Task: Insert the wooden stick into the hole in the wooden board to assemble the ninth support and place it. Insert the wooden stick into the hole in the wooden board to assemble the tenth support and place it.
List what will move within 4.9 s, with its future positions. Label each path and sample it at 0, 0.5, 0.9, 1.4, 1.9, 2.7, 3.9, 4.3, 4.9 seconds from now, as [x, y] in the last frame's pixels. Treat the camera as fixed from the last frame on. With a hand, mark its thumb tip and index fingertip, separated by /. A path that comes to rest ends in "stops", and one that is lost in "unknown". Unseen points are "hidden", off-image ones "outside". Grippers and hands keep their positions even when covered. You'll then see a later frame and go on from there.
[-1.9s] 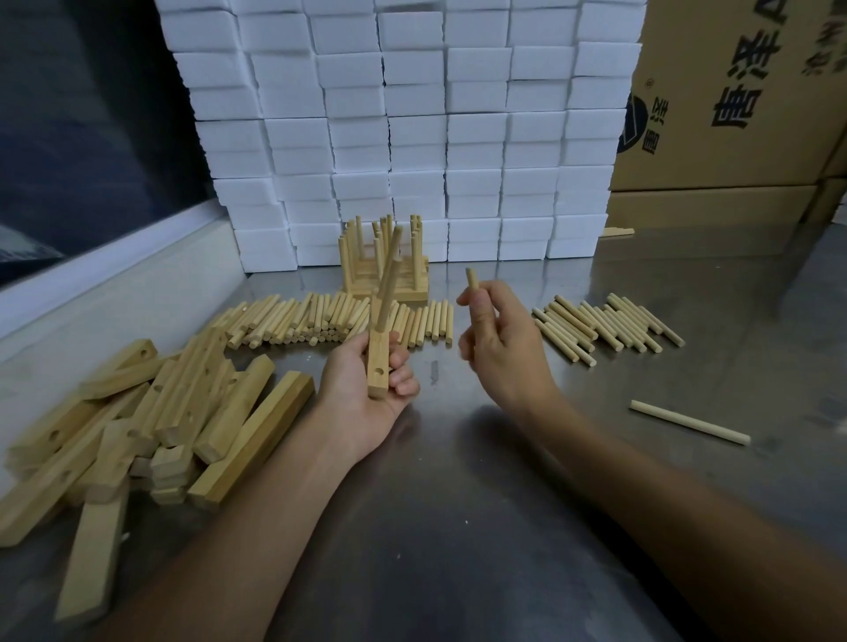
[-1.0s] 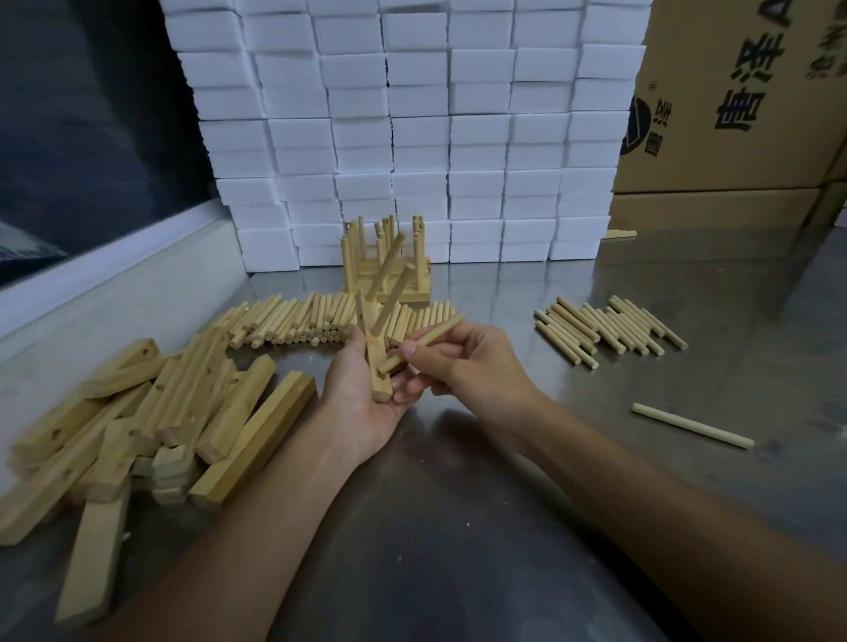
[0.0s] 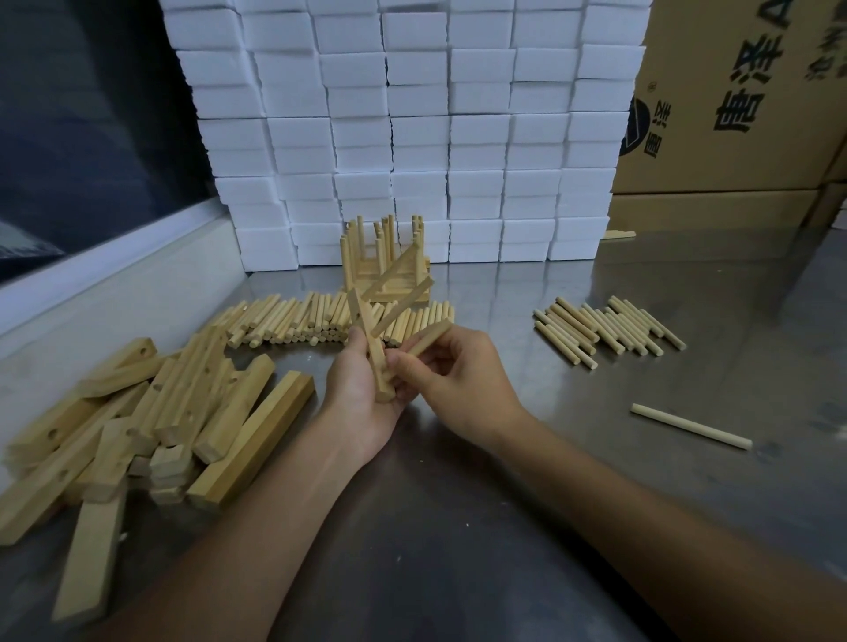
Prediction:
wooden board with two dowels already fitted: [371, 347] [384, 334] [475, 284] [476, 279] [462, 265] [473, 264] stops
round wooden dowel: [418, 348] [456, 314] [530, 257] [510, 255] [494, 237] [505, 236] stops
pale wooden board with holes: [246, 432] [246, 432] [246, 432] [246, 432] [246, 432] [246, 432] [246, 432] [265, 419] [307, 400]
golden wooden board with holes: [261, 443] [261, 443] [261, 443] [261, 443] [261, 443] [261, 443] [261, 443] [261, 443] [248, 474]
left hand: [355, 325]/[414, 333] [390, 329]/[404, 330] [388, 355]/[390, 365] [398, 351]/[391, 356] [398, 351]/[391, 357] [398, 349]/[391, 354] [382, 354]/[365, 353] [355, 367]/[367, 348] [379, 333]/[384, 311]
right hand: [393, 358]/[398, 358] [432, 345]/[438, 347] [511, 290]/[516, 294] [506, 281]/[516, 281] [482, 262]/[499, 261] [480, 262]/[506, 262] [474, 327]/[481, 341] [474, 332]/[477, 329] [471, 335]/[471, 331]

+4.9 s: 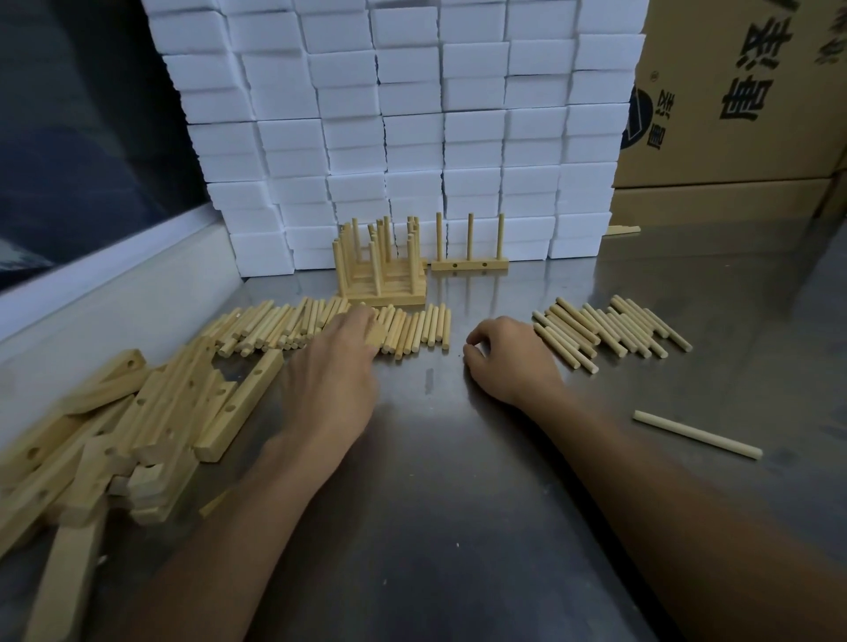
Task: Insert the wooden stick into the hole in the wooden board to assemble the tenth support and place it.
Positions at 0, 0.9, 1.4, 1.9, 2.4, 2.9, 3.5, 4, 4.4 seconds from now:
pale wooden board with holes: [294, 413] [403, 384] [385, 362] [406, 346] [410, 334] [409, 333] [422, 339] [422, 348] [423, 356]
golden wooden board with holes: [232, 492] [353, 464] stops
round wooden dowel: [447, 328] hidden hidden [454, 331] [479, 311] [453, 309] [466, 315] [478, 292] [467, 284]
left hand: [369, 341]/[374, 318] [429, 353]/[423, 340] [400, 342]/[401, 331] [416, 326]/[423, 329] [419, 304]/[421, 298] [430, 312]/[440, 296] [444, 332]/[445, 306] [428, 328]/[438, 312] [431, 323]/[447, 337]
right hand: [467, 339]/[467, 335] [419, 335]/[417, 318] [449, 324]/[442, 315] [442, 335]/[458, 352] [479, 315]/[475, 311] [450, 309]/[452, 306] [468, 308]/[463, 319] [459, 296]/[463, 288] [456, 287]/[465, 282]

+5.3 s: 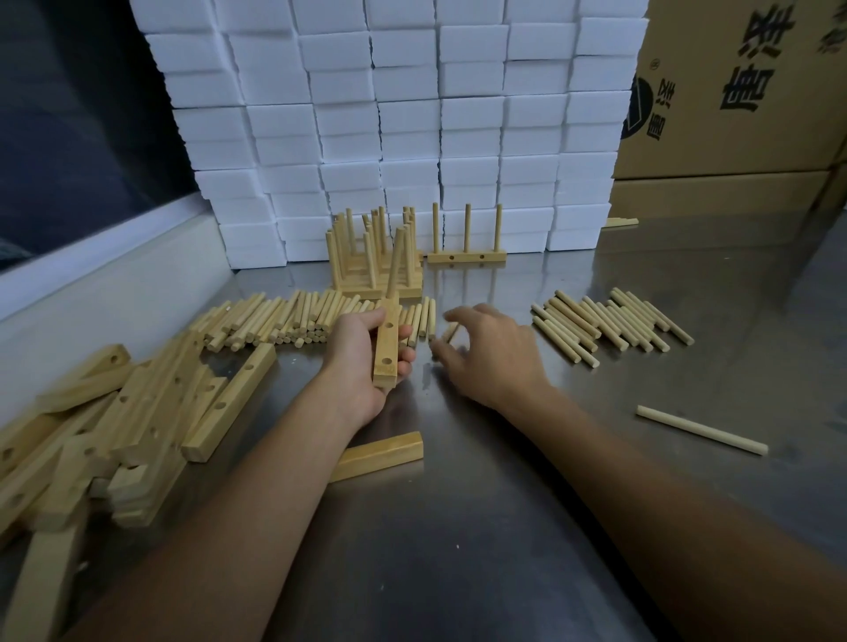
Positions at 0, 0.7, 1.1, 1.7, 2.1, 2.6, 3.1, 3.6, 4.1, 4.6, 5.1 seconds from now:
pale wooden board with holes: [388, 339] [388, 339] [392, 332] [405, 329] [415, 336] [421, 344] [424, 355] [426, 352] [424, 352] [411, 342] [412, 340]
round wooden dowel: [396, 263] [399, 263] [384, 253] [410, 253] [426, 263] [447, 271] [464, 271] [456, 294] [462, 280] [435, 266] [436, 267]
round wooden dowel: [446, 338] [450, 319] [462, 315] [470, 298] [480, 297] [462, 300] [448, 298] [455, 302] [454, 304] [429, 291] [429, 292]
round wooden dowel: hidden hidden hidden hidden hidden hidden [528, 321] [528, 321] [528, 321] [508, 326] [488, 331]
left hand: [389, 314]/[408, 322] [388, 317]/[410, 321] [390, 313]/[417, 320] [406, 324]/[419, 319] [418, 335]/[434, 339] [427, 340]/[445, 343] [432, 346]/[445, 348] [432, 344]/[445, 345] [429, 347]/[445, 349] [416, 339]/[427, 338] [417, 337]/[430, 338]
right hand: [434, 336]/[444, 328] [469, 349]/[460, 339] [462, 316]/[461, 308] [470, 294]/[467, 293] [472, 294]/[460, 308] [448, 301]/[442, 313] [430, 301]/[444, 321] [436, 305]/[448, 325] [437, 306]/[442, 322] [479, 322]/[488, 309] [499, 343]/[496, 329]

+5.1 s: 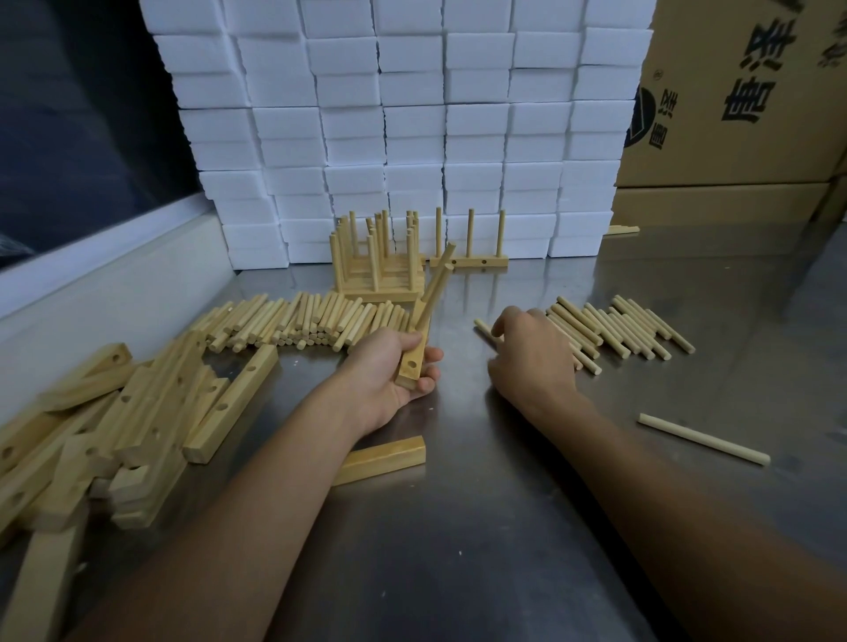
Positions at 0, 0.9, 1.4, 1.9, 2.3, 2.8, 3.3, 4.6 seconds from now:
pale wooden board with holes: [414, 344] [400, 342] [403, 344] [403, 344] [403, 342] [400, 339] [402, 334] [481, 286]
round wooden dowel: [439, 271] [402, 261] [411, 266] [413, 268] [422, 271] [415, 266] [376, 272] [450, 251]
round wooden dowel: [433, 297] [402, 286] [411, 291] [415, 292] [424, 293] [422, 292] [417, 290] [484, 253]
round wooden dowel: [491, 336] [464, 314] [435, 326] [418, 320] [424, 320] [431, 319] [465, 302] [520, 254]
left hand: [419, 341]/[433, 342] [405, 334]/[425, 333] [412, 336]/[444, 327] [403, 350]/[432, 327] [407, 356]/[431, 337] [413, 344]/[436, 337] [418, 335]/[430, 330] [427, 351]/[429, 353]
right hand: [501, 349]/[498, 334] [450, 303]/[446, 314] [420, 331]/[418, 331] [400, 333]/[412, 335] [400, 335]/[420, 341] [407, 325]/[420, 347] [447, 306]/[450, 330] [517, 282]/[524, 281]

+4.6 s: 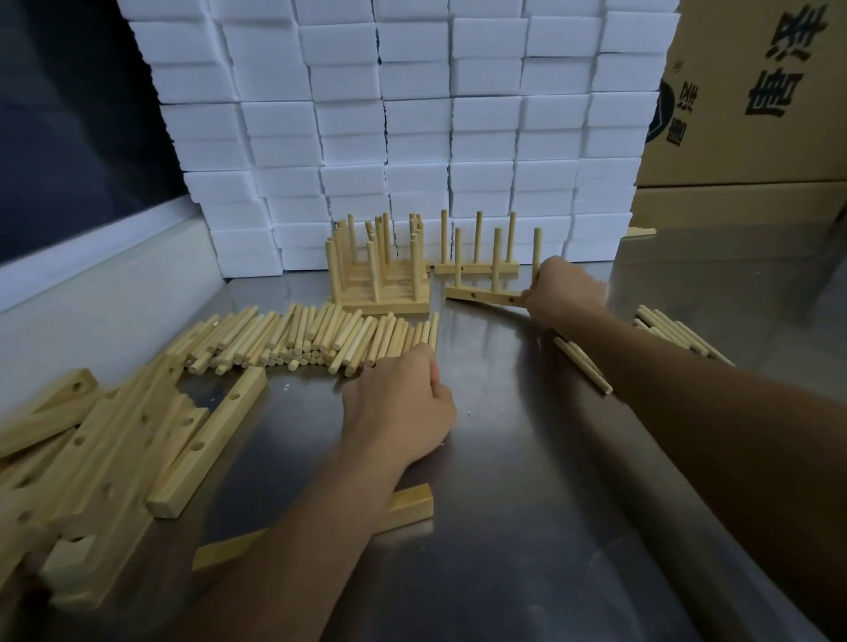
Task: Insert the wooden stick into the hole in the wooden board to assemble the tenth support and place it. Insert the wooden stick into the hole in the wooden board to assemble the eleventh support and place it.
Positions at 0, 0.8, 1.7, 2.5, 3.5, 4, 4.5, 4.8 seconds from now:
pale wooden board with holes: [492, 297] [471, 274] stops
golden wooden board with holes: [324, 528] [324, 528] [324, 528] [324, 528] [404, 358] [398, 366] [367, 355] [348, 357]
round wooden dowel: [458, 258] [443, 241] stops
round wooden dowel: [496, 259] [477, 242] stops
round wooden dowel: [536, 261] [512, 243] stops
left hand: [435, 373]/[437, 376] [439, 369]/[439, 375] [436, 370]/[434, 374] [433, 405]/[408, 396] [451, 323]/[449, 312] [416, 313]/[415, 318] [370, 316]/[383, 310] [351, 325]/[369, 322]
right hand: [531, 291]/[539, 290] [511, 276]/[516, 270] [481, 298]/[483, 293] [469, 351]/[471, 350] [466, 354]/[473, 352] [467, 356]/[474, 356] [466, 355]/[473, 355] [412, 367]/[416, 338]

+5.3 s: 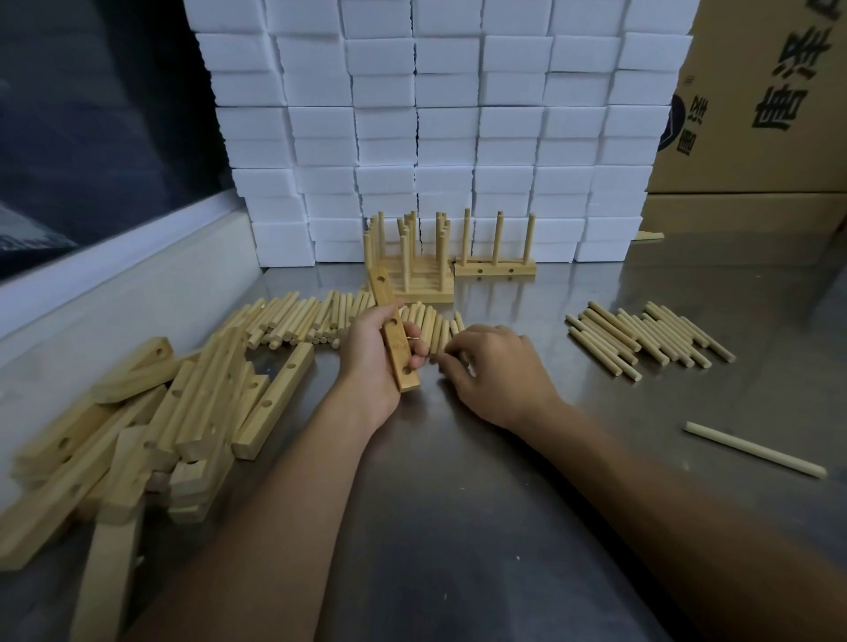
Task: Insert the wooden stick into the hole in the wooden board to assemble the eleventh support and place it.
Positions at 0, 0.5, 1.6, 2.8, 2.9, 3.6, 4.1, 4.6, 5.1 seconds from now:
golden wooden board with holes: [394, 332] [402, 331] [427, 318] [431, 334] [429, 332] [450, 349] [425, 338] [416, 328] [414, 329]
round wooden dowel: [461, 327] [461, 343] [477, 301] [477, 318] [477, 316] [491, 278] [436, 255] [410, 248] [413, 249]
round wooden dowel: hidden hidden hidden [573, 358] [573, 358] hidden hidden [540, 333] [543, 334]
left hand: [399, 308]/[409, 305] [408, 310]/[417, 308] [435, 282]/[436, 335] [458, 317]/[427, 353] [454, 318]/[428, 353] [443, 318]/[465, 341] [419, 310]/[451, 325] [398, 298]/[435, 312] [427, 322]/[436, 321]
right hand: [441, 354]/[448, 361] [466, 344]/[467, 336] [475, 302]/[467, 288] [478, 317]/[474, 323] [481, 314]/[479, 316] [488, 302]/[487, 290] [536, 342]/[537, 332] [538, 356]/[527, 315] [531, 323]/[529, 314]

